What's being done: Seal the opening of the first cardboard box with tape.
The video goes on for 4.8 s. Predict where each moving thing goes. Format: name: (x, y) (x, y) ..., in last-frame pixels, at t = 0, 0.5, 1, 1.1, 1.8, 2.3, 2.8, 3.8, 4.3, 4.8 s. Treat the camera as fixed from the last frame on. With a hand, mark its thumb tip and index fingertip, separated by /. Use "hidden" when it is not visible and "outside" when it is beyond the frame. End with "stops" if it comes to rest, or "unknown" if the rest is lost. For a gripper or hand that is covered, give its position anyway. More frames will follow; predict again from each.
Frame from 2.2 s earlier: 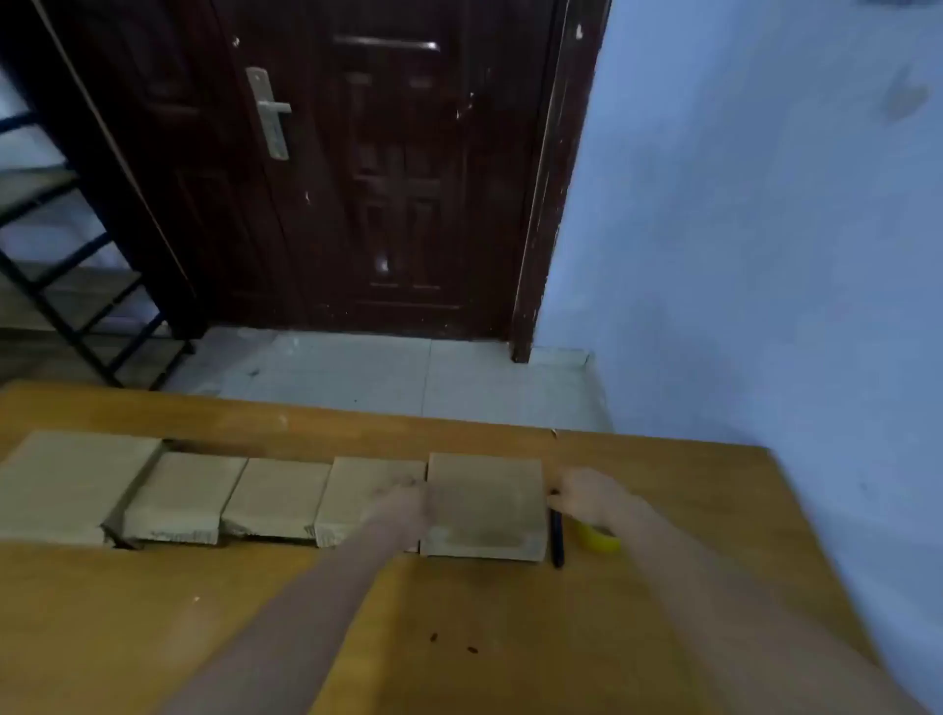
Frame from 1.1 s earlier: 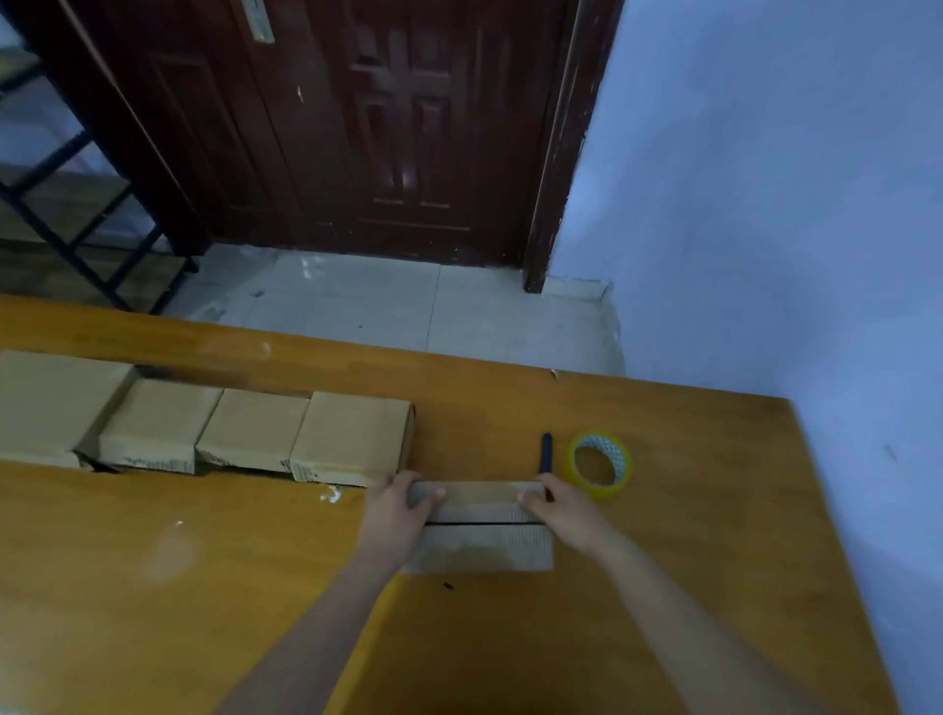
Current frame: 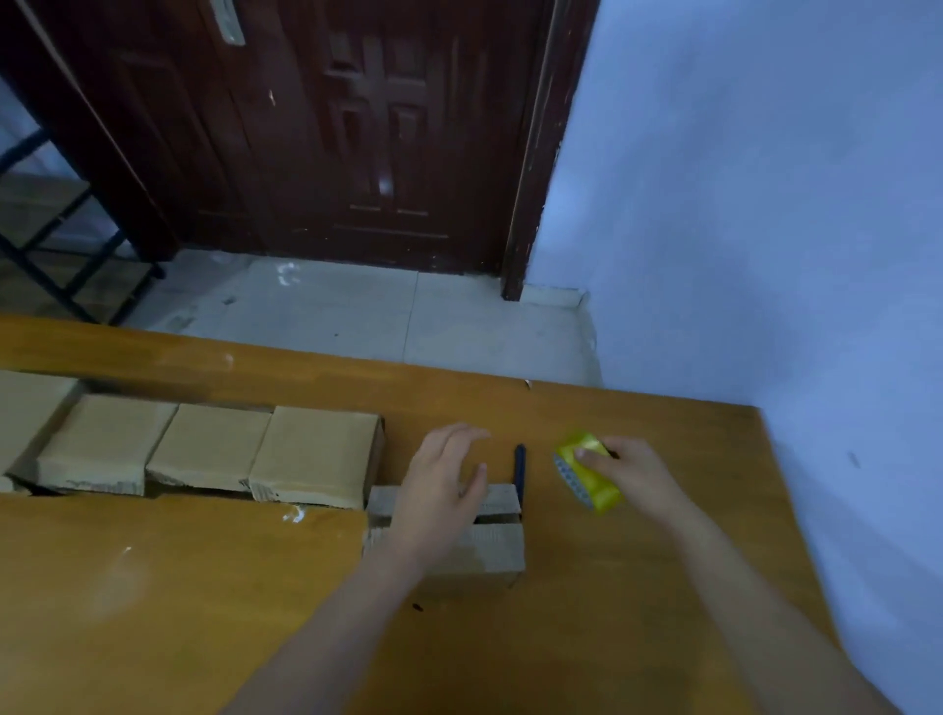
small cardboard box: (449, 534) (449, 534) (449, 534) (449, 534) (449, 534) (449, 534) (449, 534) (437, 558) (430, 553) (435, 550)
yellow tape roll: (588, 472) (557, 481) (506, 453) (505, 478) (587, 505) (570, 543) (561, 546) (556, 597) (544, 618) (565, 638)
left hand: (482, 458)/(486, 432) (531, 448)/(531, 410) (385, 402)/(388, 407) (381, 402)/(386, 411) (351, 514)/(376, 512) (339, 526)/(372, 528) (342, 524)/(364, 534) (367, 528)/(381, 532) (498, 560)/(457, 539) (499, 570)/(486, 560)
right hand: (574, 452)/(593, 478) (517, 424)/(550, 464) (532, 457)/(515, 441) (535, 485)/(521, 464) (556, 496)/(560, 497) (523, 531)/(547, 534) (518, 535)/(534, 537) (512, 568)/(535, 587) (537, 600)/(532, 602) (536, 601)/(557, 614)

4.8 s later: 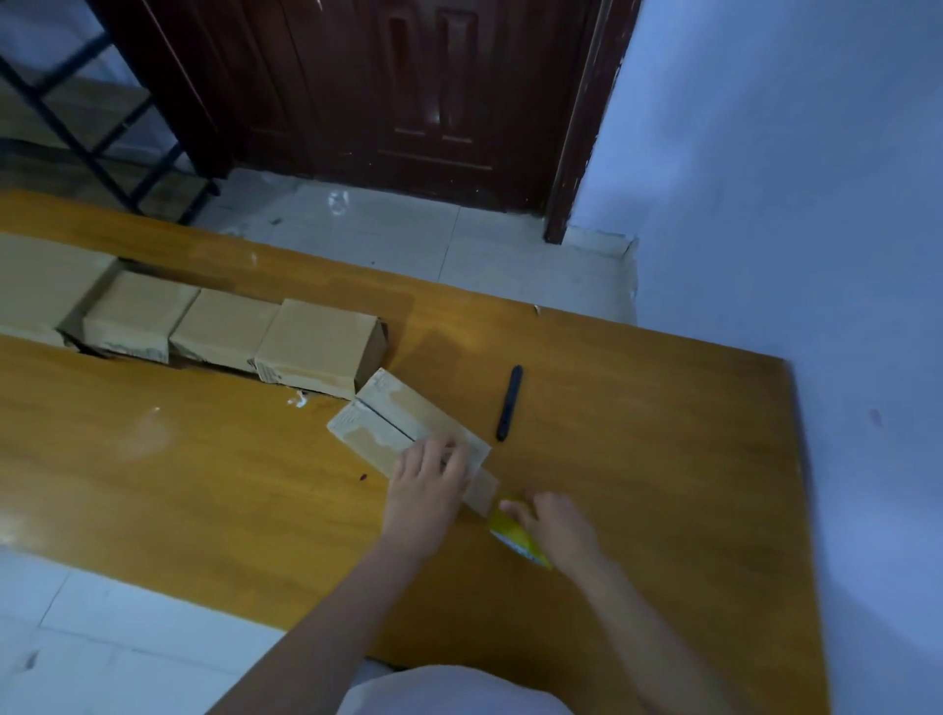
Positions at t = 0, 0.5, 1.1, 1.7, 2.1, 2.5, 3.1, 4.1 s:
small cardboard box: (408, 436) (412, 430) (409, 435) (409, 435) (409, 435) (409, 435) (410, 432) (406, 467)
yellow tape roll: (522, 534) (530, 527) (527, 528) (528, 529) (528, 527) (528, 529) (527, 531) (552, 504)
dark utility knife: (508, 402) (508, 402) (524, 405) (518, 482) (520, 470) (540, 453) (534, 461) (534, 461)
left hand: (465, 463)/(455, 453) (521, 521)/(469, 466) (518, 513)/(458, 453) (517, 512)/(457, 453) (517, 512)/(455, 453) (519, 514)/(456, 452) (485, 474)/(469, 449) (506, 447)/(475, 440)
right hand: (500, 498)/(521, 515) (525, 451)/(533, 502) (529, 422)/(525, 406) (528, 499)/(512, 474) (536, 484)/(530, 460) (558, 457)/(549, 439) (492, 515)/(490, 507) (536, 461)/(538, 461)

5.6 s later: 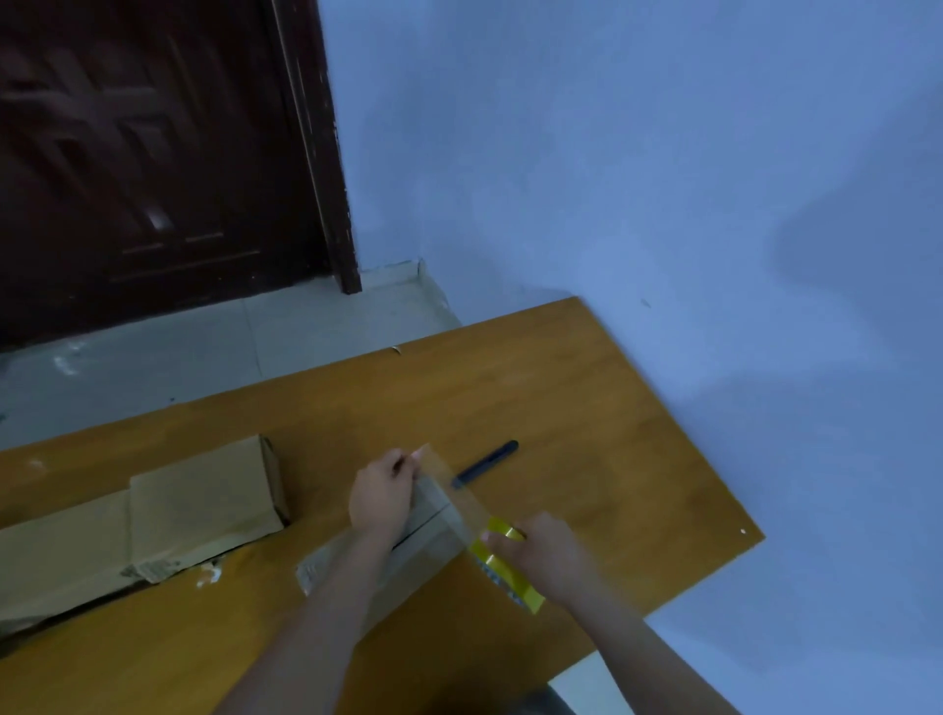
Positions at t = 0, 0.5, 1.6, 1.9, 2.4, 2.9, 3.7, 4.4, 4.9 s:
small cardboard box: (389, 550) (389, 550) (389, 550) (363, 526) (362, 518) stops
yellow tape roll: (508, 566) (503, 568) (494, 571) (465, 553) (459, 558) (461, 552) (465, 553) (462, 551) (460, 561)
dark utility knife: (485, 464) (485, 464) (485, 464) (485, 464) (485, 464) (480, 463) (488, 491) (562, 448) (562, 448)
left hand: (416, 448)/(411, 481) (415, 448)/(409, 480) (390, 459)/(398, 462) (408, 458)/(413, 458) (451, 531)/(412, 486) (451, 519)/(411, 479) (453, 522)/(412, 480) (455, 521)/(409, 480) (446, 506)/(412, 480)
right hand: (481, 531)/(527, 556) (474, 528)/(511, 556) (464, 541)/(487, 568) (459, 539)/(453, 555) (448, 538)/(452, 560) (483, 460)/(476, 430) (491, 498)/(493, 503) (455, 526)/(448, 516) (448, 529)/(455, 525)

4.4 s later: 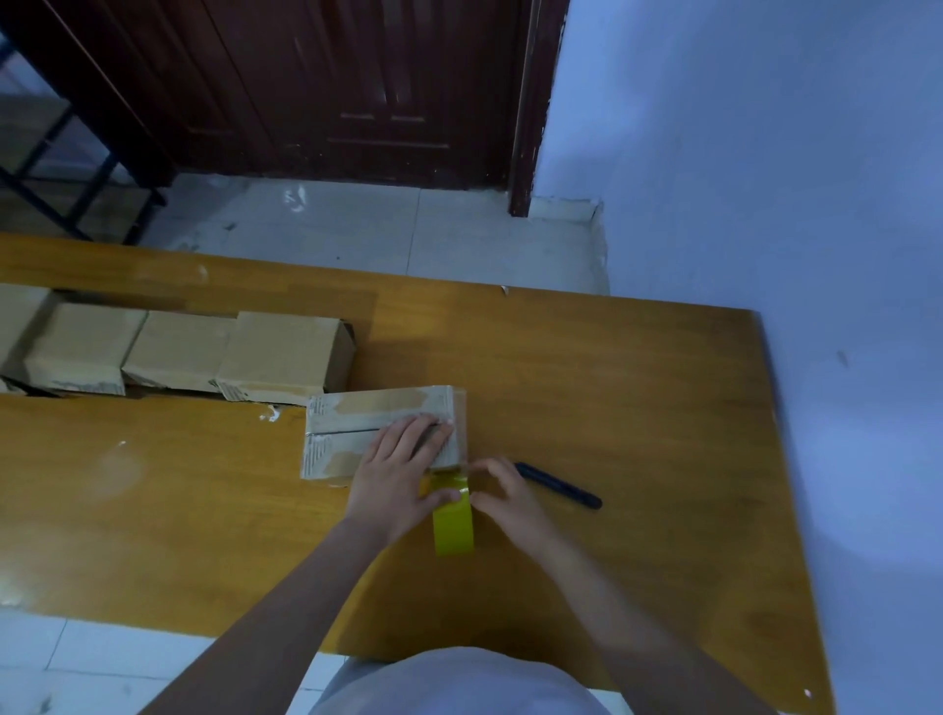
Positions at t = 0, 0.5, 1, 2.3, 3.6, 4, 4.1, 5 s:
small cardboard box: (382, 433) (381, 435) (380, 432) (380, 440) (378, 433) (421, 423) (438, 444) (415, 441)
yellow tape roll: (452, 516) (446, 524) (462, 542) (495, 490) (499, 490) (533, 462) (534, 462) (449, 465)
left hand: (460, 486)/(440, 424) (454, 468)/(442, 426) (452, 466)/(443, 418) (460, 379)/(457, 386) (456, 451)/(465, 424) (417, 505)/(441, 513) (425, 487)/(427, 487) (467, 422)/(465, 398)
right hand: (456, 490)/(458, 477) (451, 489)/(457, 489) (464, 520)/(471, 523) (499, 472)/(504, 477) (508, 465)/(513, 472) (542, 448)/(544, 449) (547, 446)/(548, 447) (481, 389)/(466, 405)

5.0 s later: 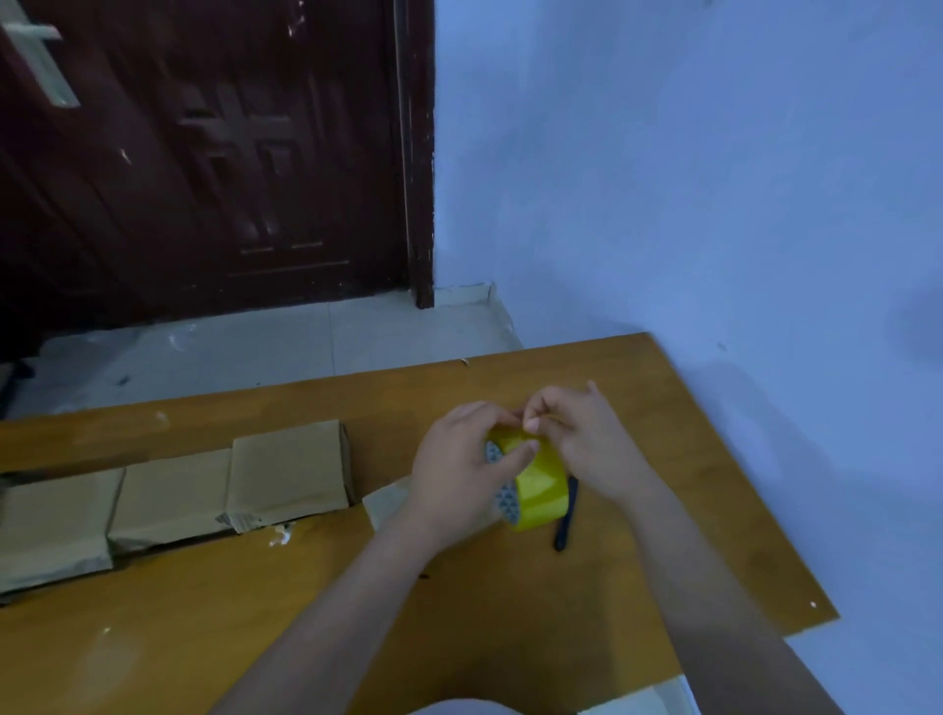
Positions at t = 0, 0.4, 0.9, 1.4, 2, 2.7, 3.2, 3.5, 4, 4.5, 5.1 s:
small cardboard box: (435, 513) (435, 513) (435, 513) (435, 513) (435, 513) (435, 513) (443, 486) stops
yellow tape roll: (529, 481) (519, 492) (510, 468) (537, 555) (529, 548) (520, 536) (510, 554) (511, 578) (526, 570) stops
left hand: (536, 438)/(522, 425) (497, 411)/(473, 440) (461, 389)/(461, 411) (472, 409)/(460, 439) (466, 415)/(454, 442) (457, 441)/(454, 453) (499, 493)/(493, 459) (511, 525)/(488, 450) (510, 542)/(484, 469) (508, 542)/(482, 466) (542, 553)/(487, 449)
right hand: (529, 416)/(530, 427) (511, 375)/(527, 328) (506, 455)/(522, 479) (529, 520)/(557, 550) (522, 516)/(539, 542) (511, 512)/(529, 535) (507, 546)/(503, 556) (509, 555)/(502, 568) (536, 490)/(535, 495) (496, 456)/(498, 471) (574, 506)/(579, 495)

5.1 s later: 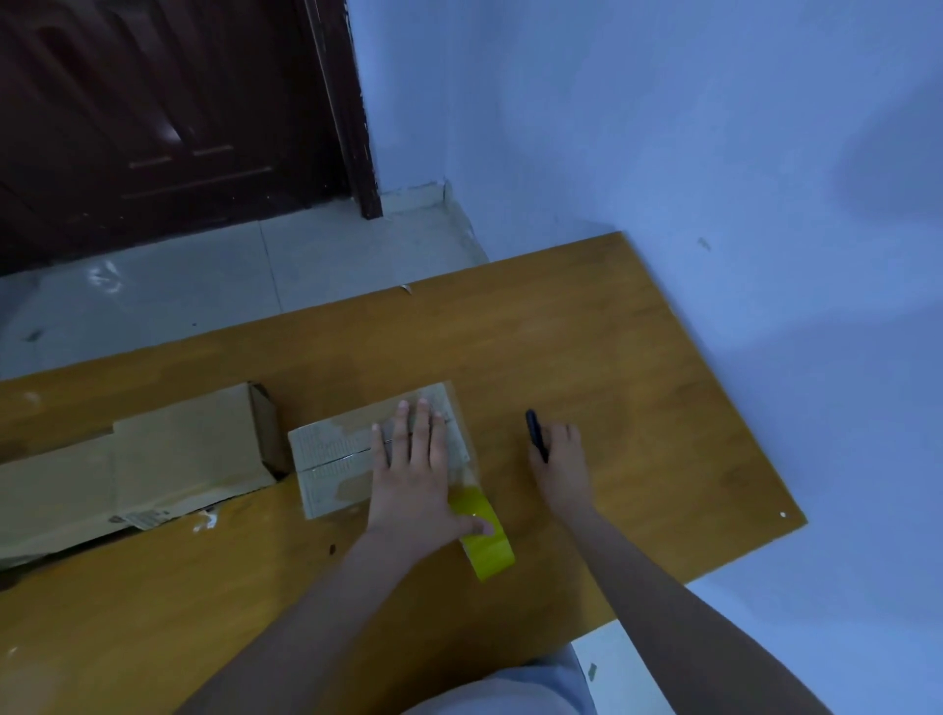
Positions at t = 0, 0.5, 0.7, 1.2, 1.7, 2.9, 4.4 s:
yellow tape roll: (483, 535) (484, 541) (484, 543) (484, 539) (486, 546) (513, 533) (513, 530)
dark utility knife: (538, 439) (499, 499) (481, 498) (530, 477) (522, 505) stops
left hand: (500, 516)/(429, 406) (504, 522)/(429, 410) (503, 522)/(430, 410) (504, 523)/(431, 410) (501, 516)/(431, 408) (455, 472)/(432, 414) (465, 409)/(463, 391)
right hand: (538, 448)/(543, 434) (526, 493)/(516, 498) (508, 480)/(506, 498) (541, 477)/(540, 464) (471, 507)/(462, 501) (514, 504)/(513, 502) (512, 502)/(515, 497)

